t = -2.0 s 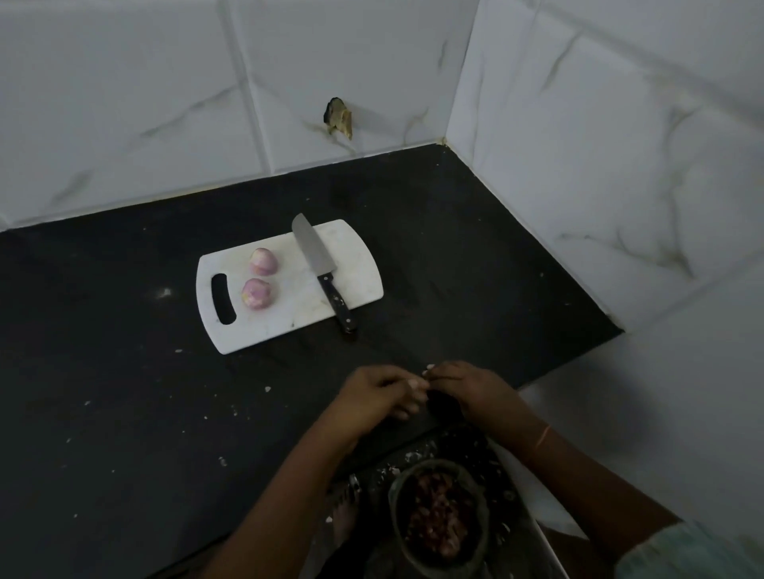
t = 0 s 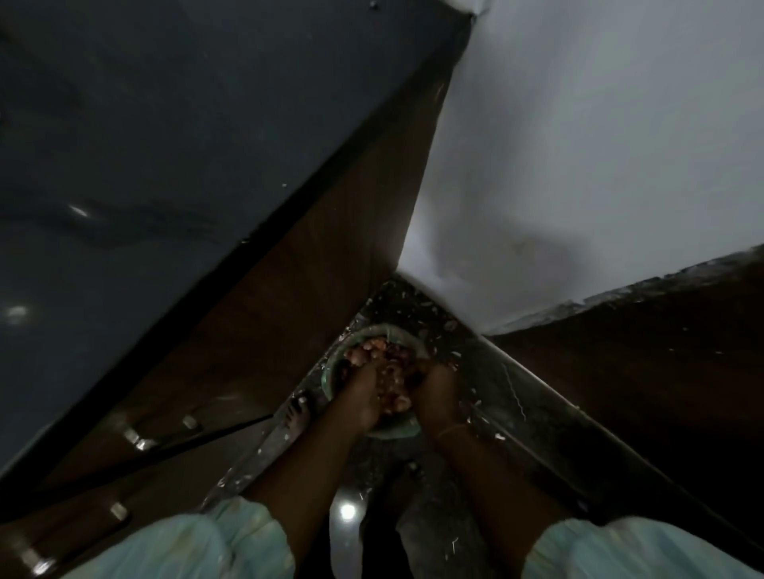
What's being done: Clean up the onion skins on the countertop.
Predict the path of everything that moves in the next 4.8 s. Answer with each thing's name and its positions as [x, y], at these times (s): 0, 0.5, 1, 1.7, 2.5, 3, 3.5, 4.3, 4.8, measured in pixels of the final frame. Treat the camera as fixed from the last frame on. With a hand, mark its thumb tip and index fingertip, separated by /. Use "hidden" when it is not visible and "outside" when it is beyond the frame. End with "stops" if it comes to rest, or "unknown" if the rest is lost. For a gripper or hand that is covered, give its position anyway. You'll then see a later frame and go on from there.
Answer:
right hand: [414, 377]/[410, 373] [393, 394]/[389, 376] [387, 372]/[396, 363] [448, 321]/[430, 320] outside outside outside outside outside

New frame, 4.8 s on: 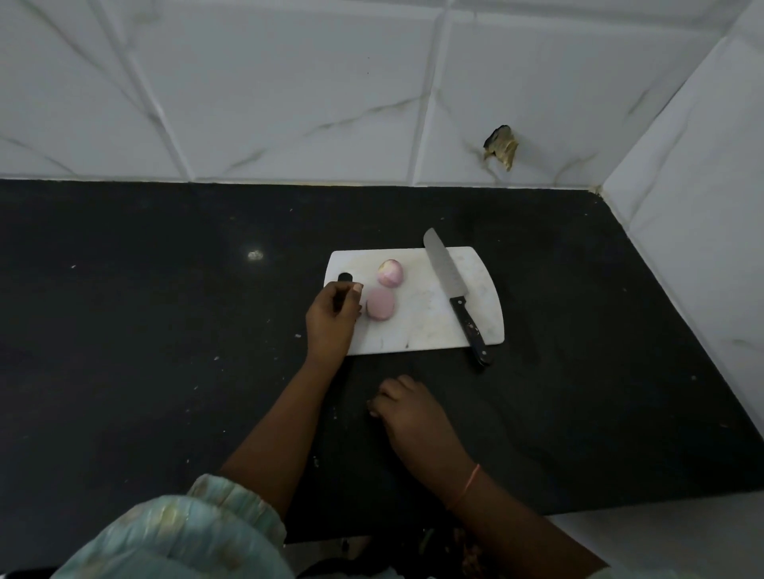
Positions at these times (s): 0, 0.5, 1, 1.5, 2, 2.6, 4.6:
left hand: [358, 288]/[359, 290] [312, 315]/[319, 309] [285, 396]/[290, 380] [282, 388]/[276, 358] [300, 369]/[303, 343] [342, 444]/[347, 430] [547, 573]/outside
right hand: [377, 410]/[375, 416] [395, 386]/[388, 390] [370, 428]/[360, 424] [311, 478]/[321, 482] [343, 521]/[347, 485] [394, 502]/[389, 492] unknown

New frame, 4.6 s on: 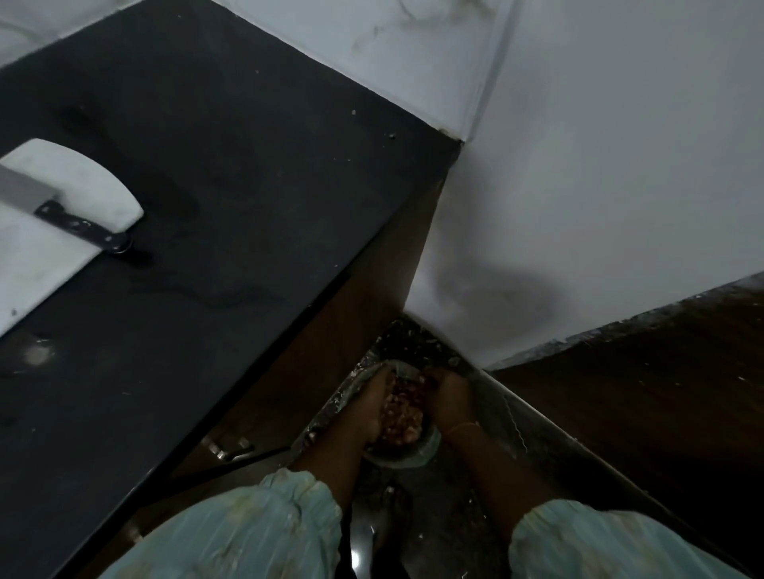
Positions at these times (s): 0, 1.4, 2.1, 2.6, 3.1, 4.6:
left hand: [393, 365]/[397, 383] outside outside outside outside outside

